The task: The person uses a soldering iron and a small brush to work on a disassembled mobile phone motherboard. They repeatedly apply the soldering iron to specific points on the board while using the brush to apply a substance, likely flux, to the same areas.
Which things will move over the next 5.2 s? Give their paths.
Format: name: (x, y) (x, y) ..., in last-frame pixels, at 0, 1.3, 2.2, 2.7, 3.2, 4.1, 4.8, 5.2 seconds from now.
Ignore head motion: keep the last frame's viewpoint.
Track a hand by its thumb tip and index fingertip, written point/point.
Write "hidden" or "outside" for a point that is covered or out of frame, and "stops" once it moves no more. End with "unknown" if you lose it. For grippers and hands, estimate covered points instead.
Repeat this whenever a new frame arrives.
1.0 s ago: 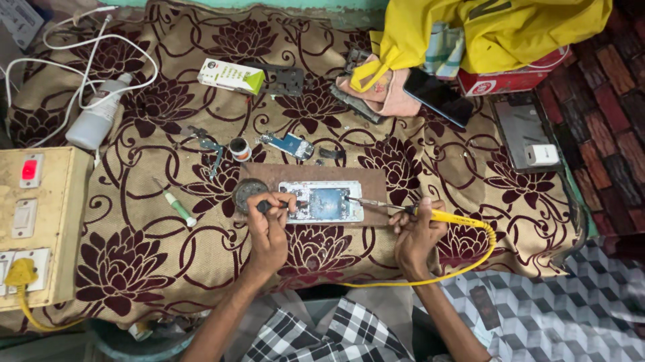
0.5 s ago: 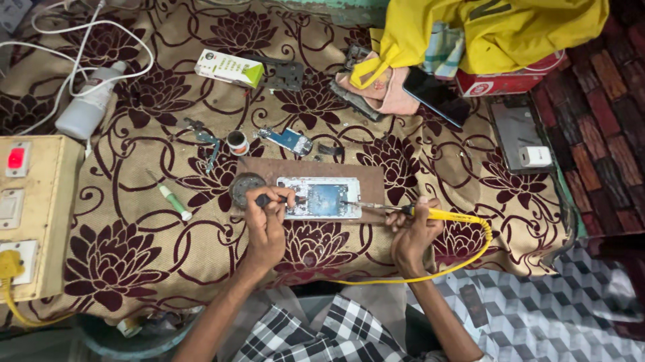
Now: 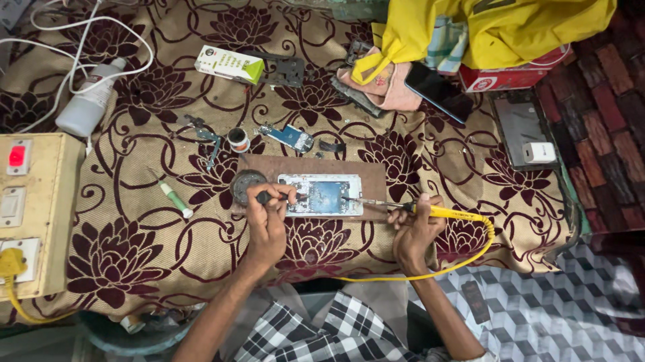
left hand: (274, 195)/(275, 195) (273, 196)/(274, 195) (274, 197)/(276, 197) (277, 199)/(280, 199) (280, 206)/(280, 199) (280, 202)/(282, 201) stops

